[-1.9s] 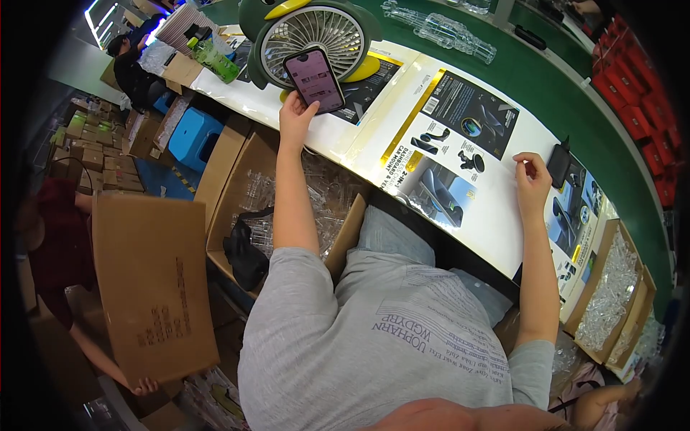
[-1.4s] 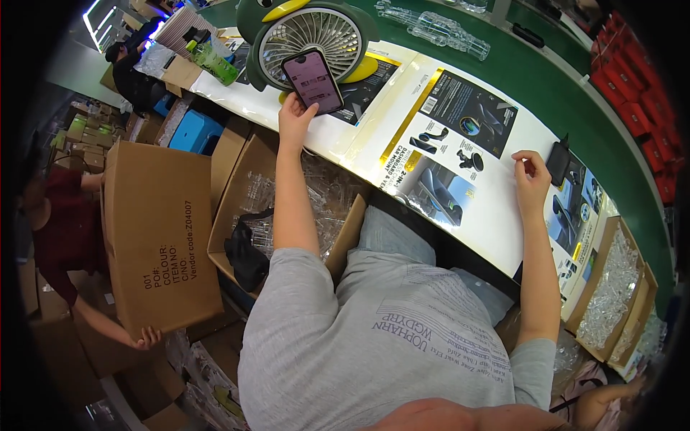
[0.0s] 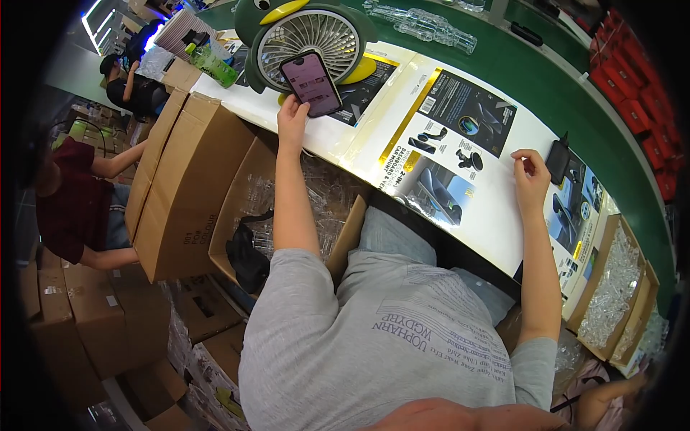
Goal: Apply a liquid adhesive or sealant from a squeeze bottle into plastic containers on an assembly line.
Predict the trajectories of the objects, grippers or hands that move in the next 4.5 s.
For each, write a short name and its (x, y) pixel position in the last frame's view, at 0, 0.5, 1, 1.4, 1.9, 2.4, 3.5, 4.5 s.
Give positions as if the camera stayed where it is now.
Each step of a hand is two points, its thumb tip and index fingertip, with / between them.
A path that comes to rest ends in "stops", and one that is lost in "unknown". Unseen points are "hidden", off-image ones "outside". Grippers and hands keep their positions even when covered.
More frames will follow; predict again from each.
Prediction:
left hand: (306, 102)/(306, 92) (311, 101)/(308, 93) (296, 100)/(301, 93) (278, 106)/(286, 104) (283, 105)/(289, 104) unknown

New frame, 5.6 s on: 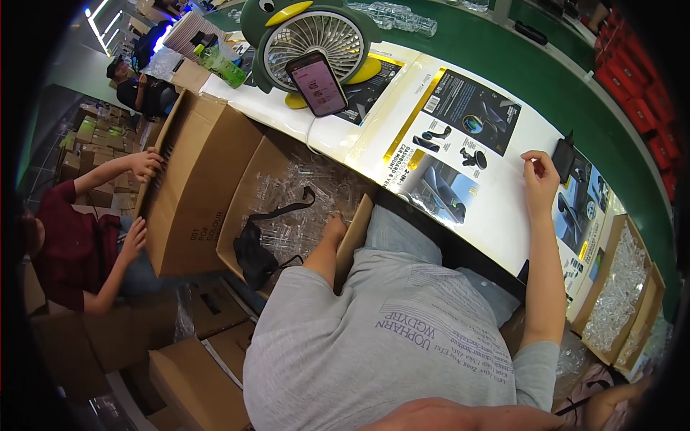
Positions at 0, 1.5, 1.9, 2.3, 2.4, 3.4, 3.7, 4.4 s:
clear plastic cup-shaped container: hidden hidden (318, 221) (312, 217) (345, 192) (529, 146) (533, 133) (511, 94)
left hand: (348, 223)/(338, 213) (348, 224)/(334, 214) (329, 205)/(325, 206) (319, 192)/(329, 193) (353, 156)/(369, 156) (505, 120)/(512, 99) (529, 159)/(532, 119) (519, 120)/(505, 89)
right hand: (529, 161)/(526, 157) (529, 161)/(526, 157) (529, 162)/(525, 159) (529, 162)/(525, 158) (530, 162)/(526, 159) (524, 162)/(551, 138) (536, 159)/(557, 125) (571, 166)/(557, 151)

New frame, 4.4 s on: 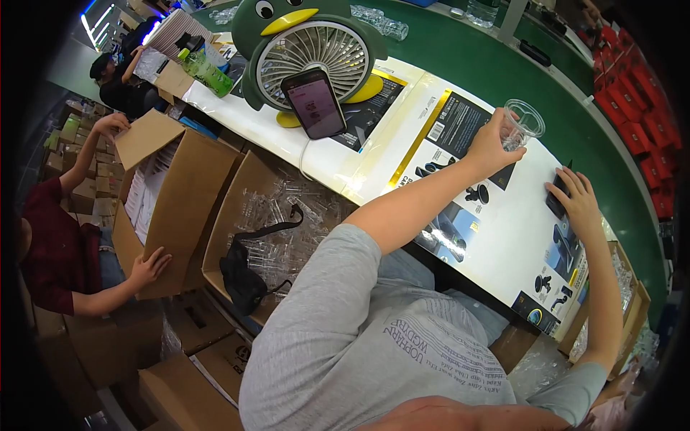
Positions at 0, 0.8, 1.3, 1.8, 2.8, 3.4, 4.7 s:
clear plastic cup-shaped container: (519, 126) (511, 121) (517, 141) (512, 147) (510, 145) (509, 146) (521, 153)
black squeeze bottle: (560, 193) (610, 138) (613, 171) (595, 166) (590, 165) (592, 166) (605, 172)
left hand: (525, 154)/(514, 121) (526, 143)/(514, 110) (528, 164)/(523, 132) (523, 168)/(523, 136) (523, 166)/(521, 134) (522, 167)/(521, 134) (525, 176)/(527, 142)
right hand: (568, 198)/(555, 183) (628, 128)/(626, 125) (646, 164)/(633, 150) (636, 159)/(623, 160) (630, 153)/(614, 153) (632, 155)/(617, 155) (645, 172)/(632, 176)

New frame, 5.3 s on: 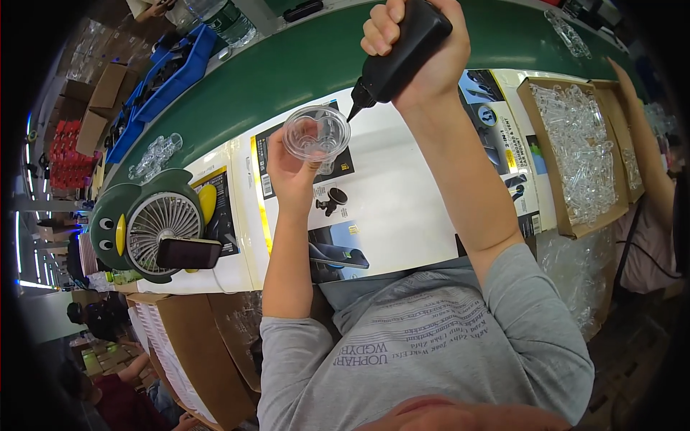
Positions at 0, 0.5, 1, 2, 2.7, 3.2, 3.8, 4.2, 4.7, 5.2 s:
clear plastic cup-shaped container: (318, 136) (317, 140) (317, 150) (337, 190) (346, 199) (349, 202) (350, 205) (355, 211) (364, 217) (367, 216)
black squeeze bottle: (403, 54) (405, 56) (407, 57) (406, 63) (400, 68) (398, 72) (398, 75) (392, 80) (375, 90) (361, 103)
left hand: (327, 150)/(300, 123) (308, 146)/(303, 119) (314, 154)/(310, 128) (324, 184)/(340, 160) (329, 192)/(354, 172) (330, 195)/(352, 172) (332, 200)/(355, 176) (340, 205)/(359, 181) (349, 214)/(373, 194) (352, 207)/(361, 195)
right hand: outside/(404, 15) outside/(406, 16) outside/(405, 17) outside/(404, 17) outside/(393, 20) outside/(390, 23) outside/(391, 23) outside/(381, 28) (354, 3)/(360, 49) (338, 12)/(335, 68)

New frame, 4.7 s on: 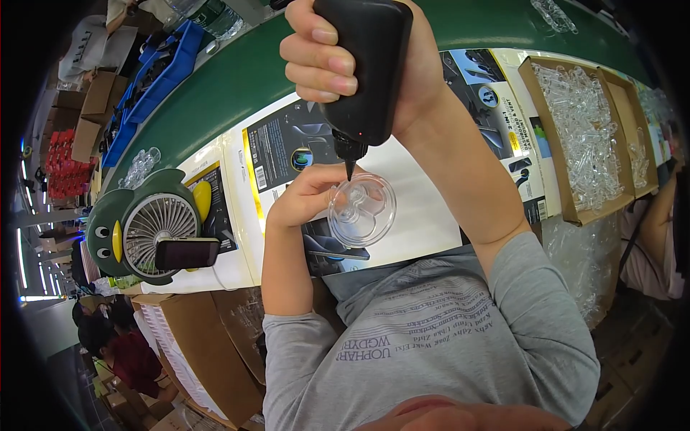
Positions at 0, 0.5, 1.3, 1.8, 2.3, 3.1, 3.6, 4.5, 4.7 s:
clear plastic cup-shaped container: (361, 208) (365, 205) (367, 201) (341, 164) (290, 126) (345, 146) outside outside (355, 40)
black squeeze bottle: (363, 71) (347, 87) (360, 71) (390, 31) (372, 60) (395, 91) (395, 91) (395, 91) hidden
long clear plastic molded piece: (553, 15) (553, 15) (553, 15) (553, 15) (553, 15) (553, 15) (553, 15) outside (210, 97)
left hand: (345, 205)/(371, 182) (349, 197)/(358, 183) (349, 211)/(360, 171) (326, 172)/(340, 136) (267, 122)/(279, 101) (315, 162)/(312, 113) (300, 120)/(316, 99) (309, 116)/(331, 99) (277, 111)/(323, 93)
right hand: outside/(342, 26) outside/(315, 49) outside/(336, 28) outside (374, 64)/(357, 54) (395, 186)/(369, 114) outside outside (366, 104)/(348, 69)

